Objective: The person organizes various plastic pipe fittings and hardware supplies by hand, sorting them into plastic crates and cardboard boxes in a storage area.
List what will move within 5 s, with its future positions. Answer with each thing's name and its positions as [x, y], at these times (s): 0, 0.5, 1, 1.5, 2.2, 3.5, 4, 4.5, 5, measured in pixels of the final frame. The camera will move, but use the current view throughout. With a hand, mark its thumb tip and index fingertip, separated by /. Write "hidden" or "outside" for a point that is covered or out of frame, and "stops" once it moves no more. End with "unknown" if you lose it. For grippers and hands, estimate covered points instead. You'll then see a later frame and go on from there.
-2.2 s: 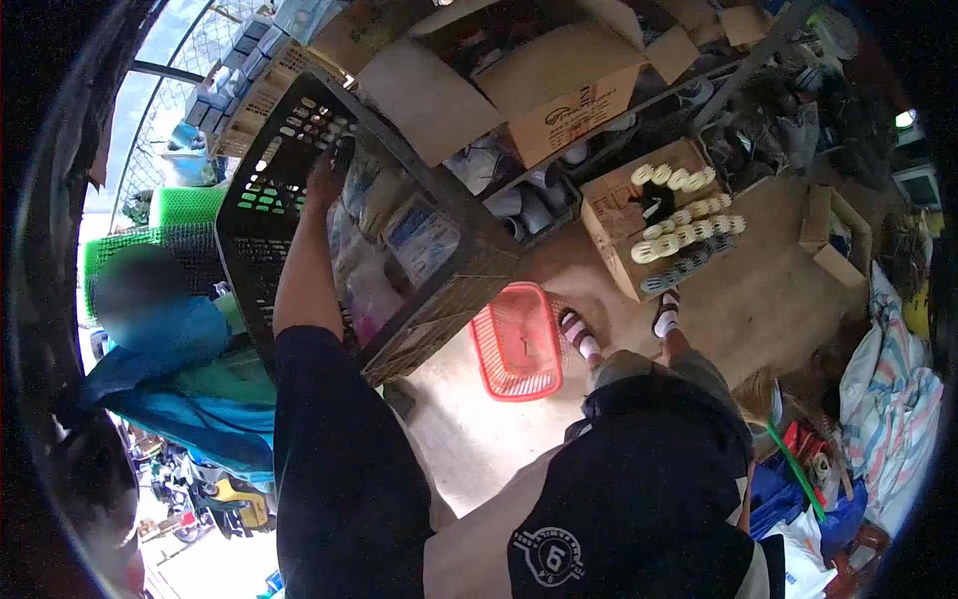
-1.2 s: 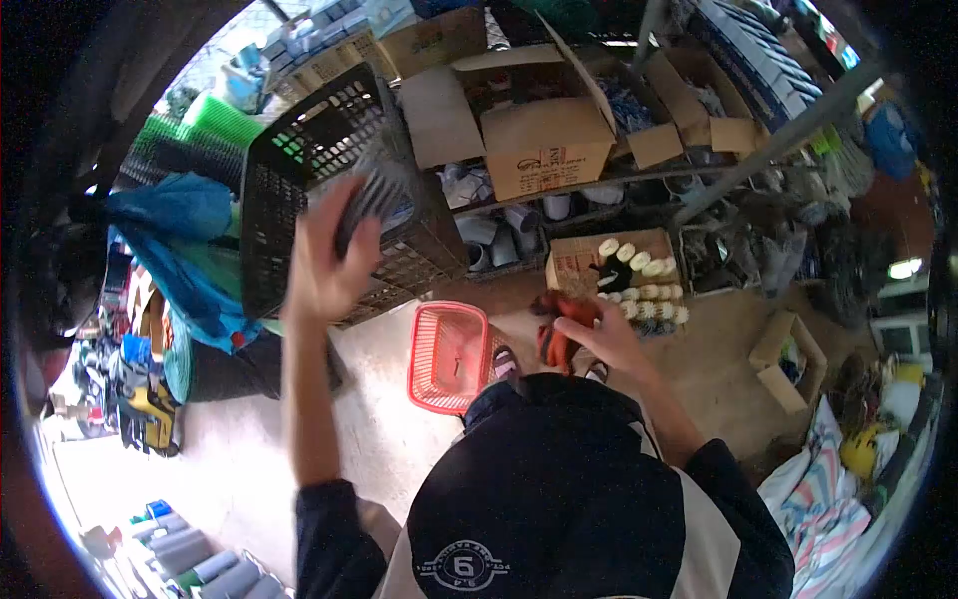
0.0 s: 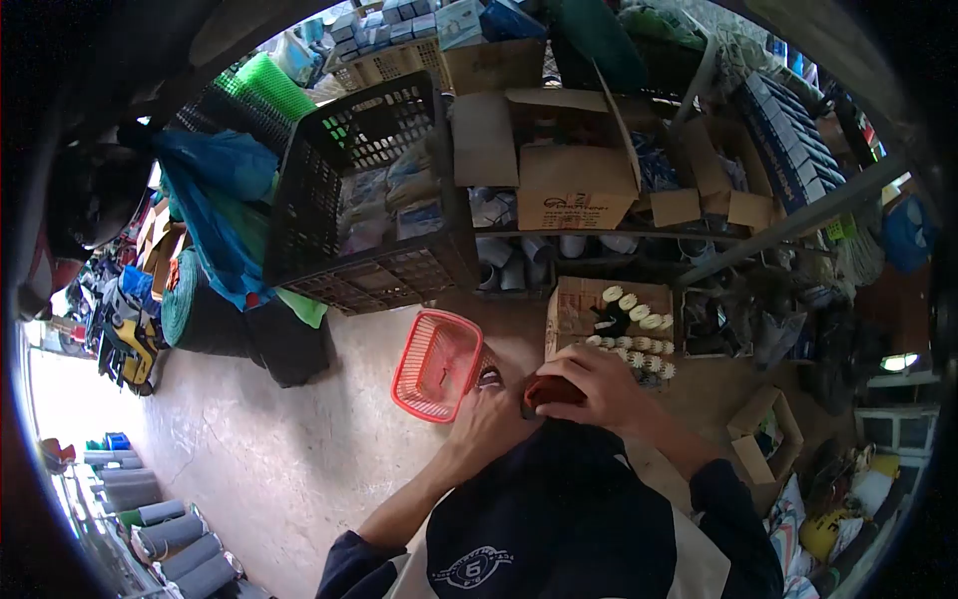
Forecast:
red-orange cloth: [552, 394] [555, 422] [521, 388] [533, 383] [582, 372] [538, 366] [554, 422] [526, 412] [581, 357]
gray plastic foot valve: [527, 404] [523, 424] hidden hidden [542, 393] [520, 361] [509, 390] [486, 363] [492, 377]
left hand: [537, 413]/[521, 389] [517, 391]/[517, 385] [505, 412]/[494, 397] [519, 404]/[512, 394] [510, 391]/[510, 384] [517, 386]/[514, 376] [493, 376]/[502, 361] [498, 384]/[490, 355] [497, 397]/[483, 383]
right hand: [542, 416]/[546, 369] [546, 439]/[538, 420] [520, 411]/[520, 378] [538, 400]/[533, 359] [578, 385]/[569, 362] [545, 382]/[542, 345] [524, 403]/[521, 416] [519, 378]/[516, 397] [577, 394]/[555, 347]

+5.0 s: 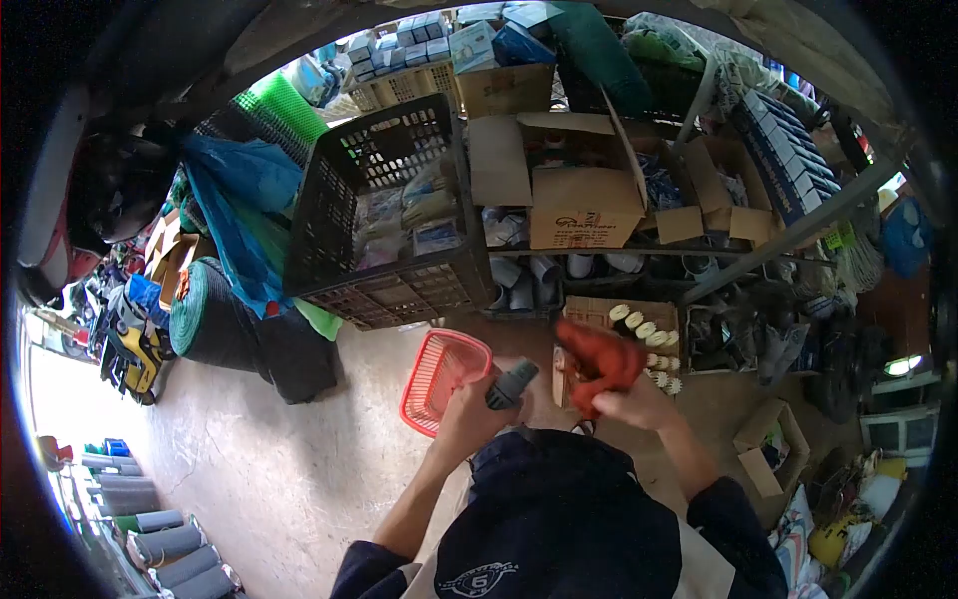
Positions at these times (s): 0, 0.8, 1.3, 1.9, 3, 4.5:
red-orange cloth: [597, 361] [558, 431] [591, 414] [619, 412] [684, 483] [644, 515]
gray plastic foot valve: [510, 385] hidden hidden [597, 407] [658, 463] [666, 401]
left hand: [516, 404]/[501, 391] [508, 399]/[515, 388] [597, 355]/[609, 352] [599, 422]/[609, 410] [668, 452]/[678, 454] [670, 403]/[679, 397]
right hand: [594, 396]/[573, 352] [538, 442]/[528, 432] [585, 408]/[576, 405] [628, 422]/[639, 410] [688, 479]/[681, 479] [649, 511]/[642, 512]

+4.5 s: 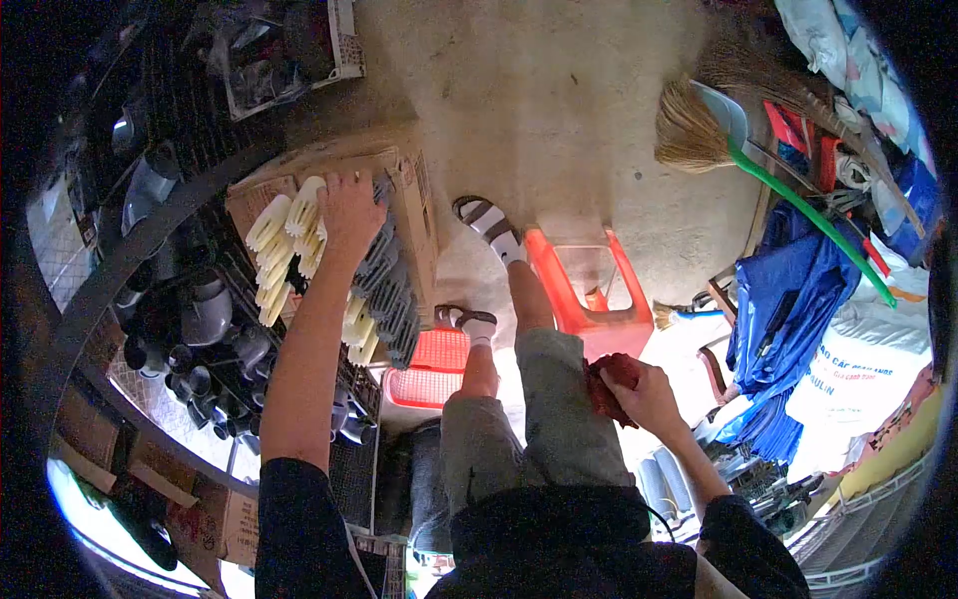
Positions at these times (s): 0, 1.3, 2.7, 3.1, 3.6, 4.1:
red-orange cloth: [611, 386] [408, 479] [261, 548] stops
left hand: [376, 203]/[362, 174] [426, 544]/[416, 533] [451, 534]/[444, 530] [418, 516]/[410, 507] [454, 462]/[450, 449] [482, 455]/[476, 442]
right hand: [607, 374]/[608, 365] [418, 527]/[400, 493] [375, 526]/[357, 519] [520, 393]/[509, 372] [403, 249]/[362, 252] [397, 218]/[365, 225]

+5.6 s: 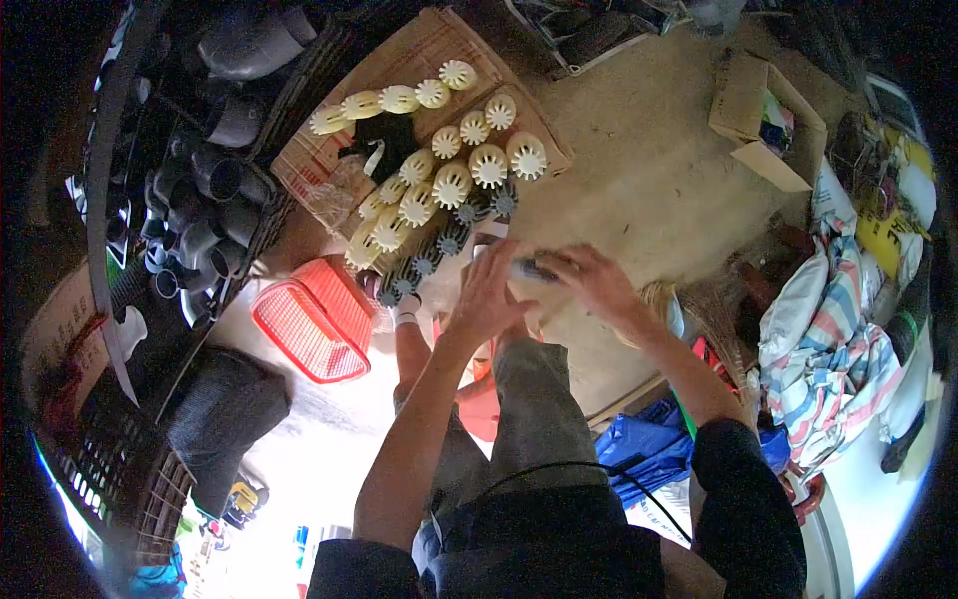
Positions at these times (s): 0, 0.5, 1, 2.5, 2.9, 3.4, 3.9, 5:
gray plastic foot valve: [534, 270] [459, 362] [438, 389] [354, 480] [221, 592] [78, 427] [90, 368] hidden
pair of gray plastic foot valves: [486, 208] [486, 208] [482, 208] [601, 342] [587, 354] [357, 554] [460, 568] hidden
left hand: [530, 297]/[518, 248] [483, 372]/[467, 366] [456, 392]/[449, 392] [372, 500]/[356, 487] outside [71, 448]/[69, 439] [82, 395]/[78, 377] unknown
right hand: [558, 281]/[544, 259] [496, 266]/[485, 225] [476, 235]/[472, 197] [602, 357]/[606, 337] [600, 399]/[615, 368] outside [458, 598]/outside unknown

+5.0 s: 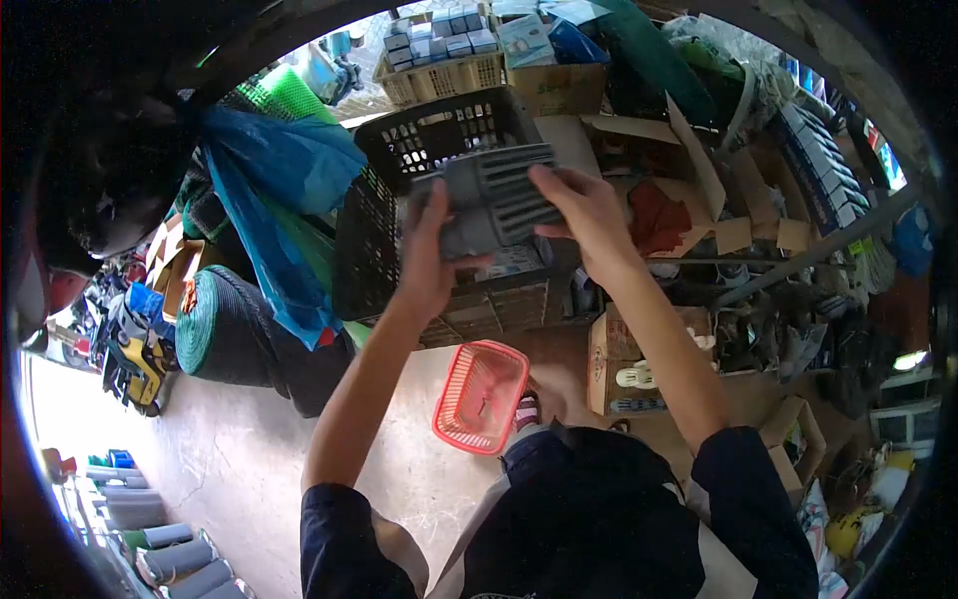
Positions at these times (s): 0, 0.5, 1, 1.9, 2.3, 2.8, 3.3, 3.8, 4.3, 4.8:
pair of gray plastic foot valves: [486, 199] [459, 145] [474, 167] hidden hidden hidden hidden hidden hidden hidden
pair of gray plastic foot valves: [651, 403] [651, 403] [651, 403] [651, 403] [651, 403] [657, 402] [658, 404] [707, 444] [690, 385] [676, 431]
pair of gray plastic foot valves: [624, 404] [624, 404] [624, 404] [624, 404] [624, 404] [629, 403] [628, 410] [596, 446] [461, 193] [458, 187]
left hand: [437, 183]/[457, 183] [418, 133]/[418, 138] [444, 154]/[451, 169] [600, 239]/[580, 216] [643, 432]/[645, 415] [642, 412]/[649, 397] [633, 417]/[638, 402] [613, 449]/[599, 432] [413, 196]/[407, 196] [436, 168]/[433, 182]
right hand: [542, 167]/[533, 179] [579, 208]/[597, 179] [662, 505]/[669, 501] [677, 454]/[680, 449] [667, 421]/[673, 400] [655, 413]/[650, 397] [662, 411]/[654, 401] [708, 449]/[724, 430] [696, 397]/[715, 370] [678, 437]/[704, 417]

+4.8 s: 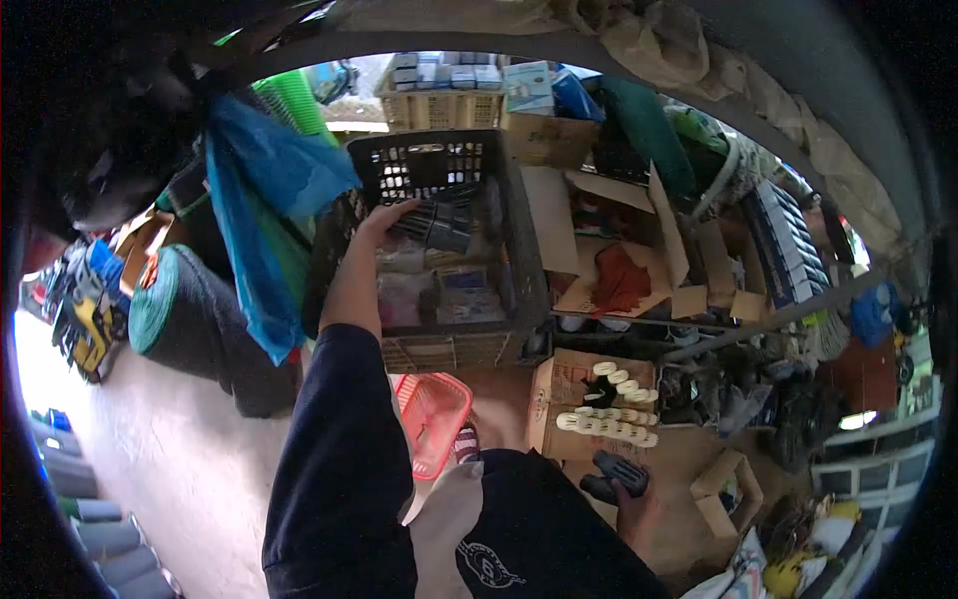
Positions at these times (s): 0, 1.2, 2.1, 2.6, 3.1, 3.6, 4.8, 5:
pair of gray plastic foot valves: [614, 478] [618, 402] [562, 349] [445, 195] [390, 228] [394, 220] [398, 210] [398, 210]
pair of gray plastic foot valves: [436, 222] [446, 202] [446, 202] [446, 202] [446, 202] [446, 202] [470, 191] [476, 195]
left hand: [419, 200]/[413, 212] [547, 328]/[566, 278] [575, 366]/[561, 317] [413, 189]/[444, 186] [389, 206]/[399, 207] [409, 213]/[399, 225] [452, 159]/[454, 171] [468, 158]/[474, 164]
right hand: [615, 483]/[642, 467] [626, 416]/[666, 388] [592, 235]/[584, 249] [573, 190]/[571, 167] [650, 474]/[655, 469] [624, 502]/[629, 498] [609, 501]/[614, 495] [605, 510]/[611, 506]

